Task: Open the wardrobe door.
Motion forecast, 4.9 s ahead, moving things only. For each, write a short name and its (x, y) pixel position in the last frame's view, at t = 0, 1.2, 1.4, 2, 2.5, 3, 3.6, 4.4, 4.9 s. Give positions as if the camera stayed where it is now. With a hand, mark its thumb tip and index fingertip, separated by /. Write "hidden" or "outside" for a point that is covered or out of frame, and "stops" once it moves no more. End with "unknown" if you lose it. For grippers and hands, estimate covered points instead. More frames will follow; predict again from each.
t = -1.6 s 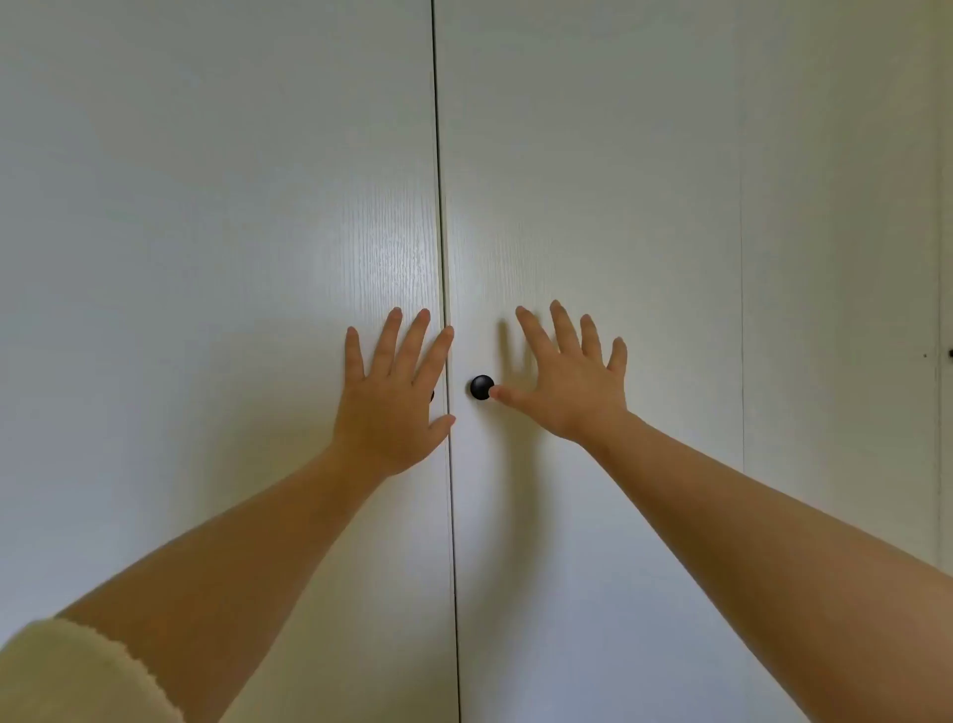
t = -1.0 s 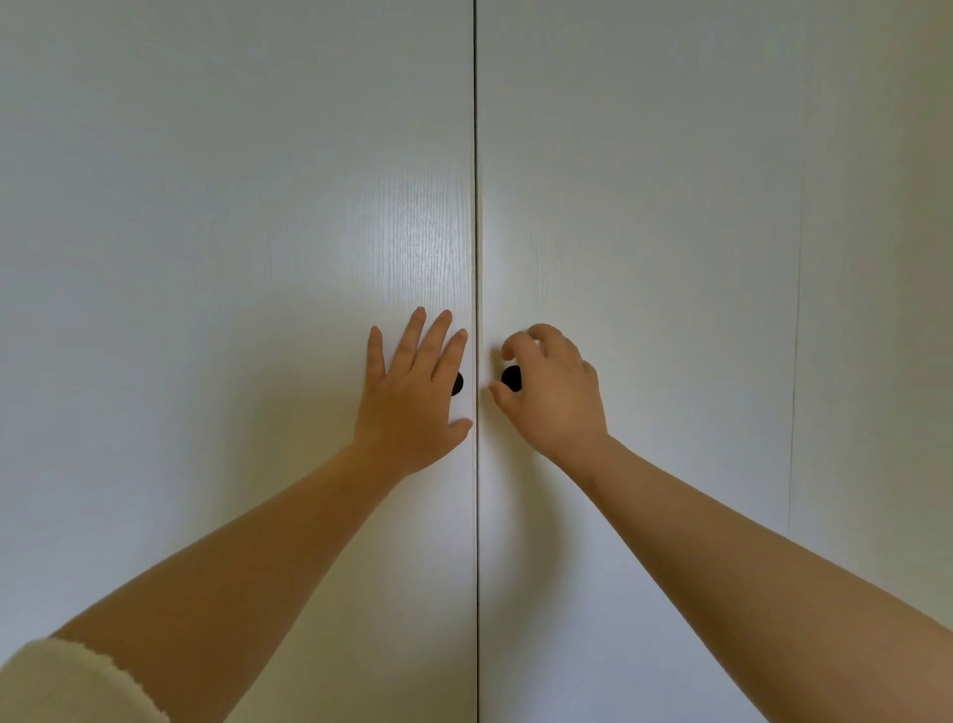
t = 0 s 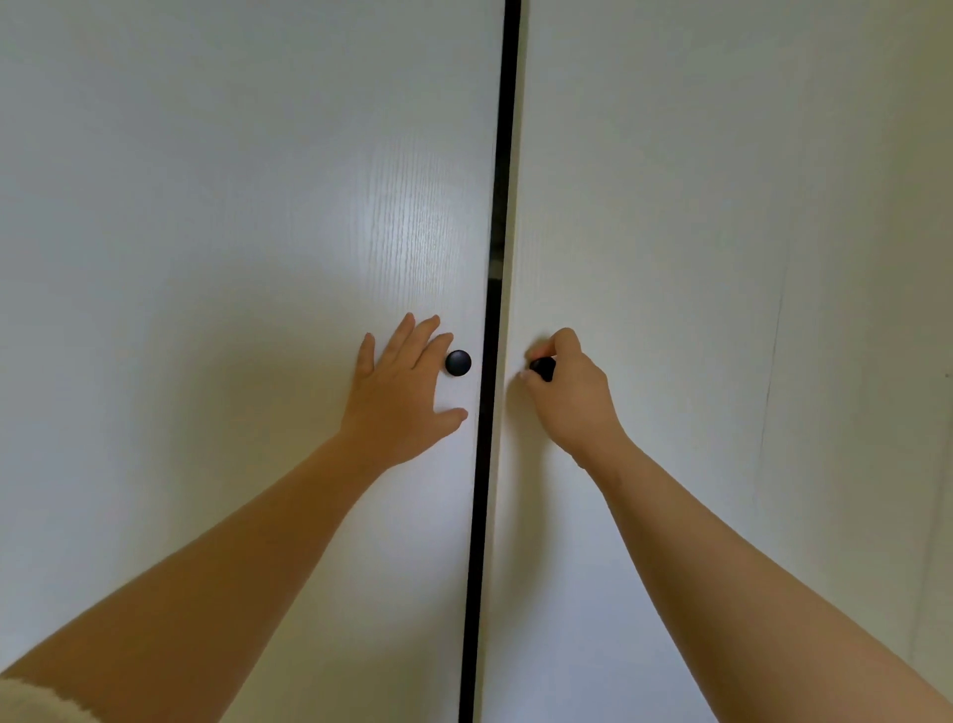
white wardrobe door with black knob: (648, 365) outside outside outside outside stops
white wardrobe door with black knob: (268, 350) (268, 350) (268, 350) (268, 350) (268, 350) (268, 350) (283, 330) (48, 446) hidden
left hand: (463, 400)/(447, 325) outside outside outside (858, 429)/(859, 395) (487, 361)/(475, 325) (452, 361)/(446, 360) (101, 509)/(140, 455) unknown
right hand: (531, 366)/(531, 358) outside outside outside outside (608, 416)/(623, 373) (556, 441)/(563, 405) (235, 453)/(144, 396) unknown

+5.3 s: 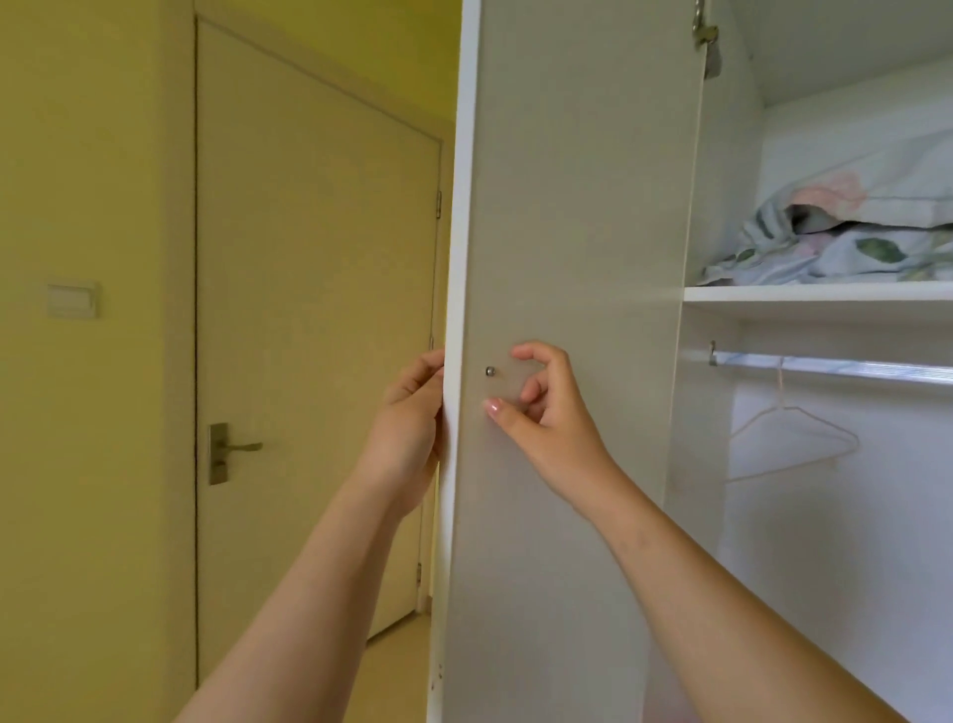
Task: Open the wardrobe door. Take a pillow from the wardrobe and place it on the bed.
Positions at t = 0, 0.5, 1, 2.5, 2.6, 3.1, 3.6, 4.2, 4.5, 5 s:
white wardrobe door with black knob: (566, 365) (574, 379) outside stops
floral pillow: (886, 186) (886, 186) (886, 186) outside outside outside outside outside outside outside
left hand: (459, 368)/(479, 355) (433, 336)/(457, 313) (789, 346)/(808, 339) outside outside outside outside outside outside outside
right hand: (482, 396)/(505, 357) (506, 397)/(522, 355) (792, 364)/(803, 332) outside outside outside outside outside outside outside

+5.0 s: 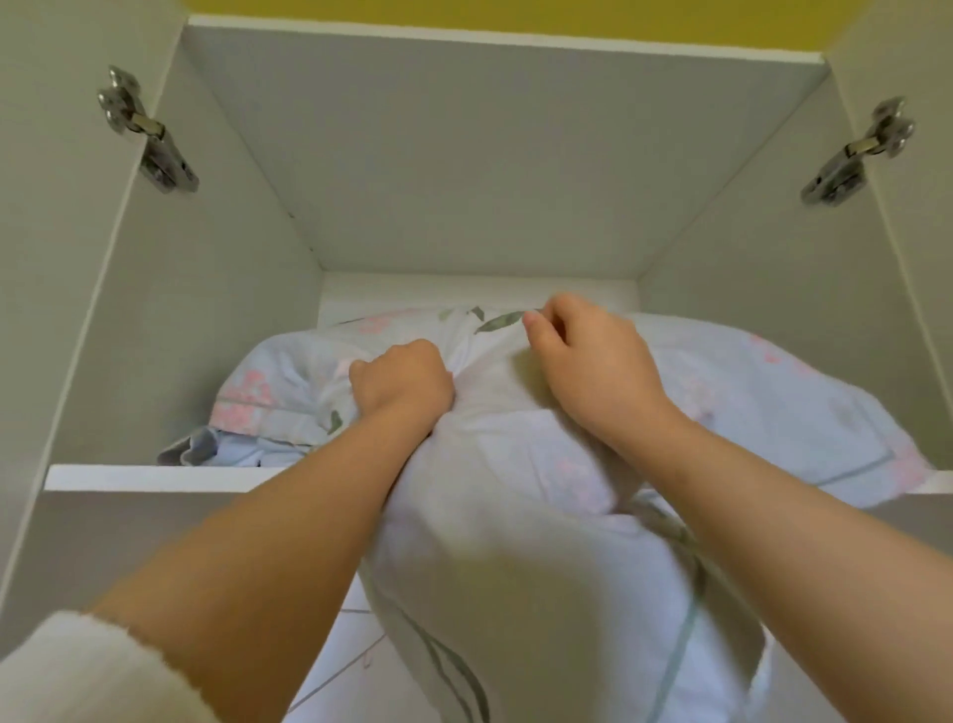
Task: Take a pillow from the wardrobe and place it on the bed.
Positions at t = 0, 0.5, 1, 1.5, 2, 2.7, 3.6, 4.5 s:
floral pillow: (543, 455) (486, 442) (463, 404) (473, 352) (480, 325) (494, 562) outside hidden
left hand: (439, 363)/(430, 373) (405, 400)/(400, 428) (368, 221)/(254, 243) (283, 127)/(147, 208) (277, 72)/(201, 105) (315, 219)/(238, 219) outside outside
right hand: (527, 301)/(545, 341) (467, 328)/(514, 334) (545, 327)/(574, 356) (547, 134)/(653, 72) outside (738, 236)/(809, 256) outside unknown

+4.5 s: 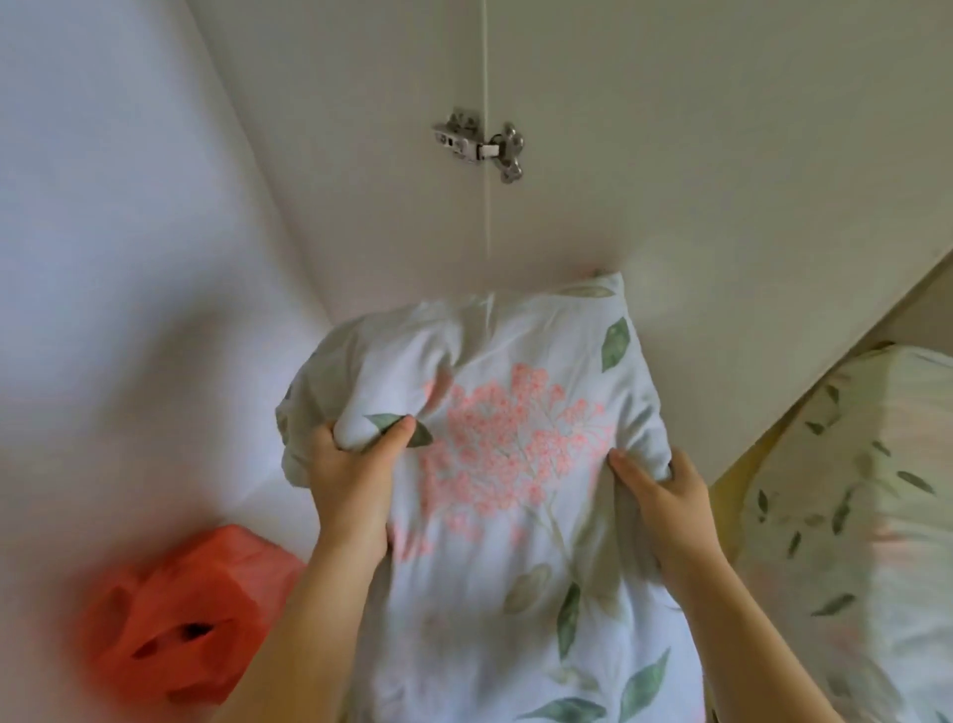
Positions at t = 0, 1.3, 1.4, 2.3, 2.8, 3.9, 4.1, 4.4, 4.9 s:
floral pillow: (506, 544) outside outside outside outside outside outside outside outside
left hand: (409, 412)/(364, 408) outside outside outside outside outside outside outside outside
right hand: (613, 446)/(629, 457) outside outside outside outside outside outside outside outside

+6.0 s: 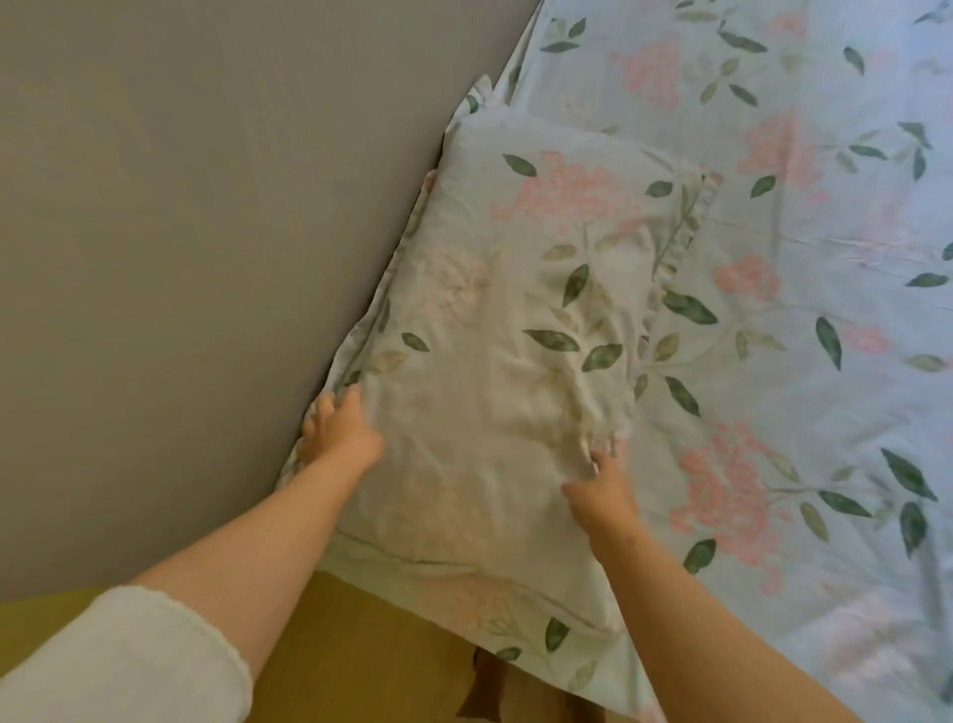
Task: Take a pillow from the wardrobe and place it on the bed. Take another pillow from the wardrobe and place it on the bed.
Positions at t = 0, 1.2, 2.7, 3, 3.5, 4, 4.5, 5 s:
left hand: (367, 423)/(356, 387) (864, 710)/(879, 720) unknown
right hand: (565, 474)/(584, 445) (945, 686)/(892, 630) unknown

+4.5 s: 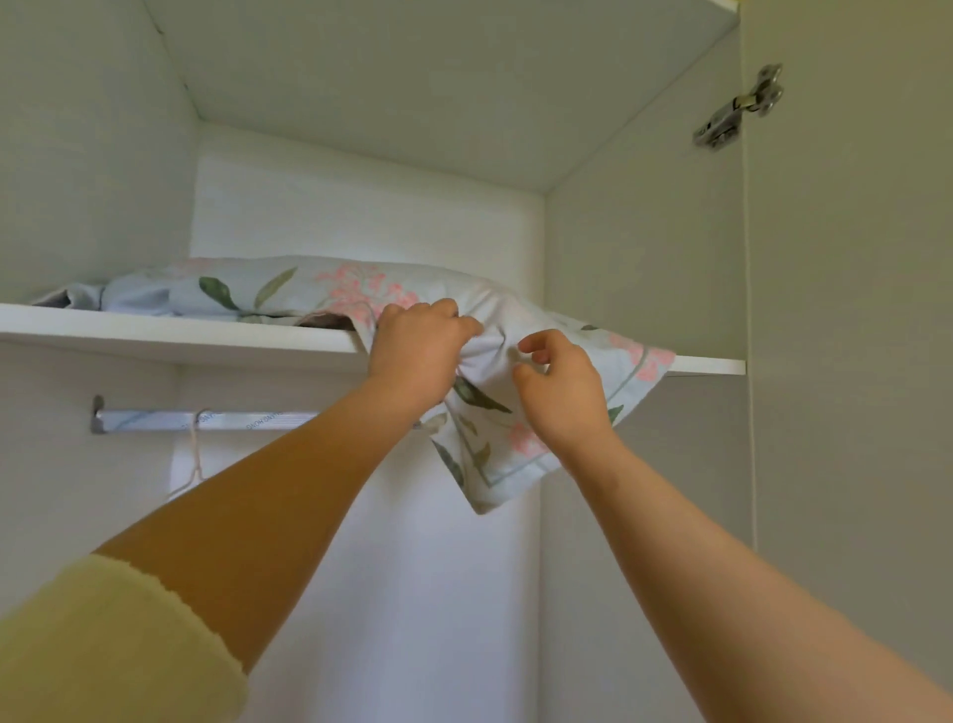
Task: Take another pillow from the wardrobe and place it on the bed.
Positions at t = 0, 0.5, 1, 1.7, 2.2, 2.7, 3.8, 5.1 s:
floral pillow: (424, 321) (426, 343) (442, 380) (408, 429) (390, 463) (398, 474) (354, 466) outside
left hand: (446, 339)/(476, 314) (356, 361)/(374, 357) (375, 258)/(309, 236) (311, 317)/(298, 335) (302, 281)/(230, 232) (223, 212)/(88, 191) (255, 334)/(168, 289) outside
right hand: (524, 363)/(515, 340) (460, 342)/(470, 283) (367, 336)/(419, 361) (396, 234)/(421, 219) (422, 266)/(440, 306) (437, 269)/(463, 290) (461, 291)/(510, 306) outside

